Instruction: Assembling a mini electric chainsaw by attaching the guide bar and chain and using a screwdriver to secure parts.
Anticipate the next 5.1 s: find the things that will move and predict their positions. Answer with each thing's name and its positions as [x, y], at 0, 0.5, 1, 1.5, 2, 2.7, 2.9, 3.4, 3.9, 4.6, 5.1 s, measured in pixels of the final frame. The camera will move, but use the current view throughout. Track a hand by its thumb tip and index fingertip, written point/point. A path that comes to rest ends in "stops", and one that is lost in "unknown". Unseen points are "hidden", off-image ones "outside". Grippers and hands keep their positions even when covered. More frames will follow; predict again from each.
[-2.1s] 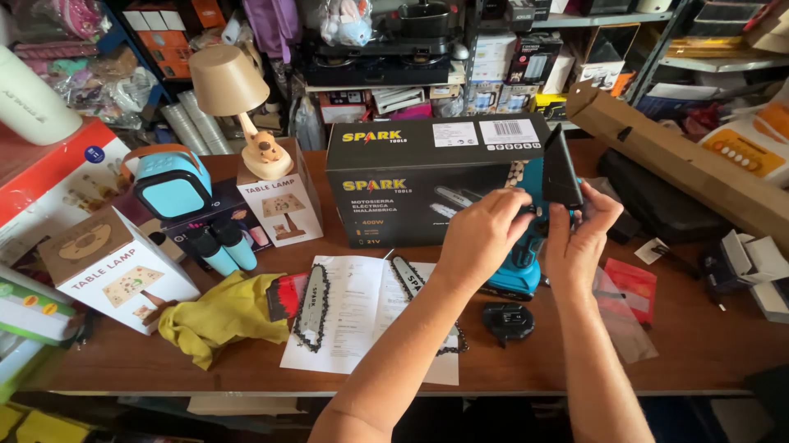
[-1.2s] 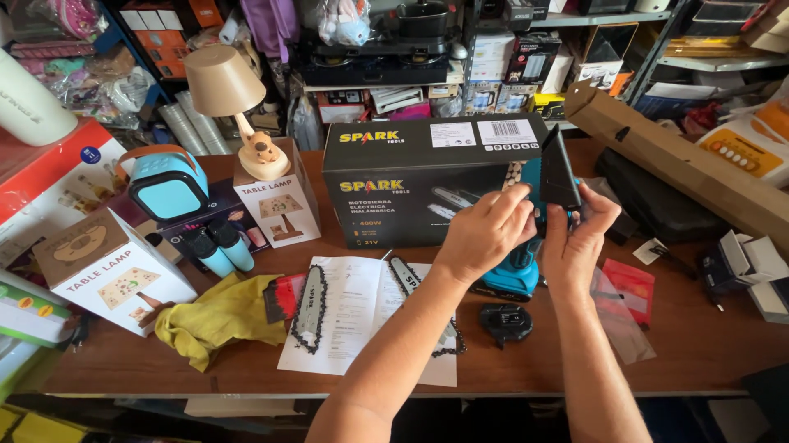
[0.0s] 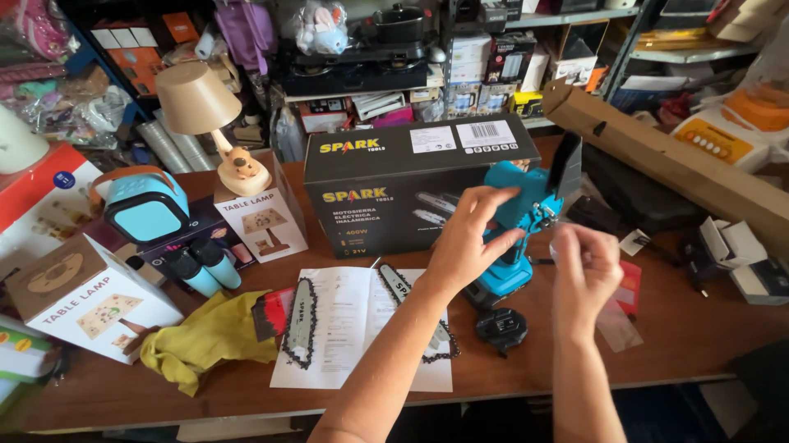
blue mini chainsaw body: [518, 224] [511, 224] [513, 224] [520, 241] [529, 251] [503, 229] stops
thin metal screwdriver: [375, 262] [375, 262] [375, 262] [375, 262] [375, 262] [375, 262] [375, 262] [375, 262] [375, 254] [375, 243] [485, 256]
narrow clear plastic bag: [616, 322] [616, 322] [616, 322] [616, 322] [616, 322] [573, 280] [567, 277] [562, 276] [564, 281] [556, 281] [628, 292]
left hand: [522, 232]/[517, 190] [508, 237]/[495, 199] [511, 236]/[508, 201] [531, 217]/[527, 203] [538, 210]/[525, 205] [504, 245]/[477, 241] [481, 315]/[459, 307] [396, 335]/[385, 331] [351, 274]/[356, 275] [371, 246]/[371, 249] [478, 244]/[481, 241]
right hand: [559, 228]/[563, 226] [525, 216]/[530, 221] [533, 215]/[537, 222] [542, 222]/[537, 222] [548, 226]/[542, 225] [590, 276]/[591, 271] [577, 305]/[588, 290] [580, 311]/[576, 299] [581, 325]/[584, 307] [575, 312]/[577, 302] [493, 286]/[488, 271]

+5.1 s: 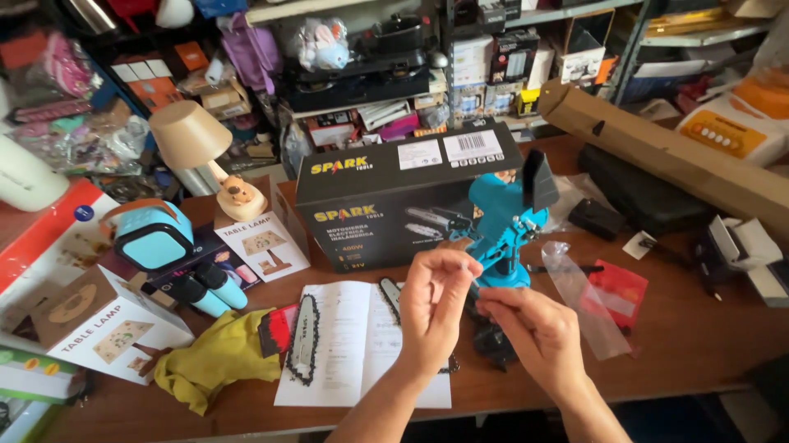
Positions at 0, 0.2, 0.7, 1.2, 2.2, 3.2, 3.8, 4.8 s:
thin metal screwdriver: [475, 283] [497, 257] [521, 205] [525, 210] [534, 216] [534, 219] [536, 220] [528, 220]
left hand: [465, 273]/[469, 270] [489, 240]/[483, 229] [488, 186]/[488, 173] [498, 194]/[499, 182] [515, 200]/[517, 189] [528, 201]/[509, 198] [542, 199]/[518, 197] [547, 208]/[510, 201]
right hand: [489, 308]/[483, 294] [506, 280]/[511, 267] [568, 237]/[578, 229] [550, 244]/[568, 230] [537, 243]/[547, 237] [535, 238]/[547, 235] [534, 239]/[556, 236] [533, 213]/[538, 239]

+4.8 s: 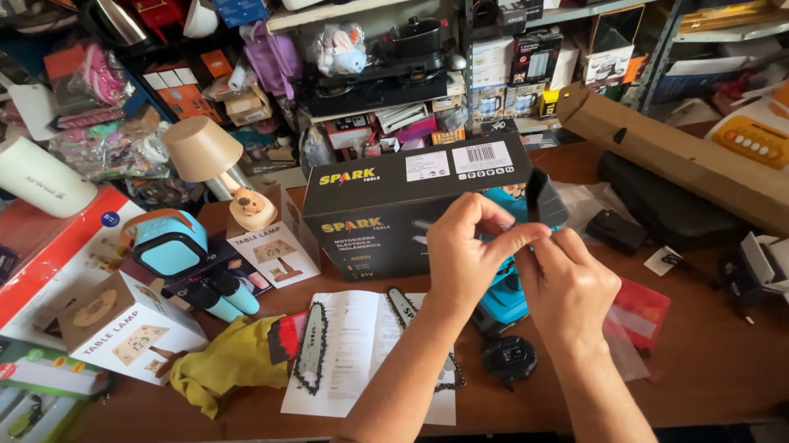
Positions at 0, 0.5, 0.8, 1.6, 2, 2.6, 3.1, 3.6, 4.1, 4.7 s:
thin metal screwdriver: [525, 242] [520, 242] [522, 244] [517, 244] [522, 246] [535, 314] [540, 311] [517, 303] [541, 289] [539, 278]
left hand: [543, 231]/[505, 222] [509, 228]/[506, 222] [508, 233]/[494, 225] [509, 237]/[493, 228] [506, 241]/[493, 231] [529, 314]/[532, 294] [548, 338]/[550, 331] [519, 304]/[521, 297] [515, 297]/[517, 279] [524, 253]/[524, 238]
right hand: [533, 233]/[537, 260] [528, 254]/[541, 241] [533, 258]/[542, 256] [526, 251]/[529, 257] [529, 252]/[533, 256] [553, 319]/[543, 308] [545, 296]/[552, 280] [522, 314]/[518, 299] [548, 308]/[548, 299] [549, 303]/[551, 293]

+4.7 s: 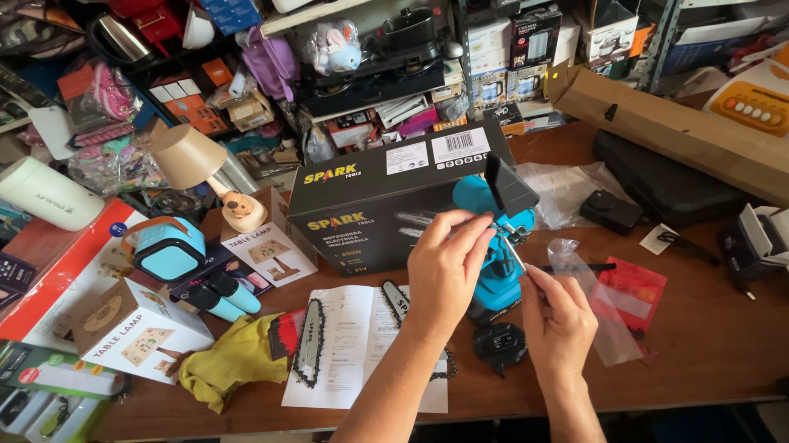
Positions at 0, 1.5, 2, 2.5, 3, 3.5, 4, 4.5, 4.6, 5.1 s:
thin metal screwdriver: [515, 256] [521, 250] [515, 253] [526, 254] [532, 252] [517, 247] [520, 250] [517, 231] [514, 230] hidden
right hand: [527, 280]/[528, 269] [536, 266]/[537, 258] [530, 266]/[530, 258] [540, 268]/[539, 264] [540, 256]/[539, 258] [534, 265]/[527, 261] [538, 272]/[529, 266] [516, 239]/[522, 231] [509, 233]/[516, 229] [502, 229]/[505, 233]

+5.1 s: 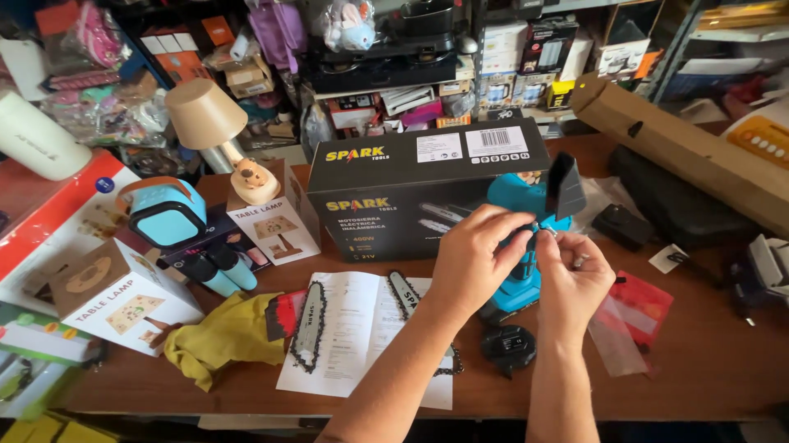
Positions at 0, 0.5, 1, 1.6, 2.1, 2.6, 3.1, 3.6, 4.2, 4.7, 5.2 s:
thin metal screwdriver: hidden hidden hidden hidden [568, 269] [567, 269] [578, 270] [581, 288] [560, 291] [470, 310] [449, 315]
left hand: [528, 233]/[533, 219] [529, 239]/[536, 225] [525, 239]/[528, 221] [522, 233]/[522, 215] [519, 237]/[521, 215] [517, 236]/[523, 216] [519, 237]/[525, 220] [530, 284]/[538, 267] [506, 286]/[511, 275] [417, 290]/[417, 279] [415, 284]/[400, 261]
right hand: [544, 232]/[546, 236] [549, 240]/[548, 242] [585, 289]/[578, 277] [584, 280]/[583, 272] [548, 256]/[556, 251] [545, 253]/[550, 248] [565, 260]/[568, 251] [559, 279]/[560, 274] [553, 292]/[567, 270] [500, 317]/[504, 311] [477, 326]/[471, 325]

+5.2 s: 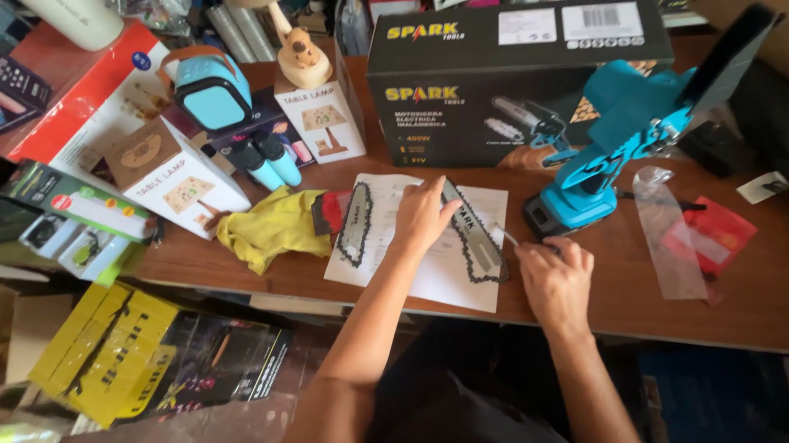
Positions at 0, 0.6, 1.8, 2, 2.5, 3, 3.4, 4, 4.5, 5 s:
thin metal screwdriver: [509, 237] [581, 253] stops
long SPARK guide bar: [472, 230] [530, 237] [653, 291] [663, 298] [590, 289] hidden outside outside outside outside
long saw chain: [478, 273] [478, 254] [492, 258] [491, 247] [482, 227] [533, 226] stops
left hand: [456, 204]/[442, 179] [453, 197]/[451, 186] [473, 179]/[469, 168] [476, 180]/[475, 170] [439, 166]/[442, 164] [554, 246]/[547, 218] [651, 130]/[636, 130] [663, 114]/[647, 109] [667, 113]/[652, 105] [646, 100]/[640, 64]
right hand: [524, 253]/[517, 251] [490, 270]/[499, 260] [490, 265]/[508, 242] [491, 270]/[510, 245] [510, 259]/[522, 237] [560, 257]/[580, 214] [680, 182]/[711, 146] [666, 139]/[694, 118] [660, 139]/[687, 119] [650, 140]/[681, 121]

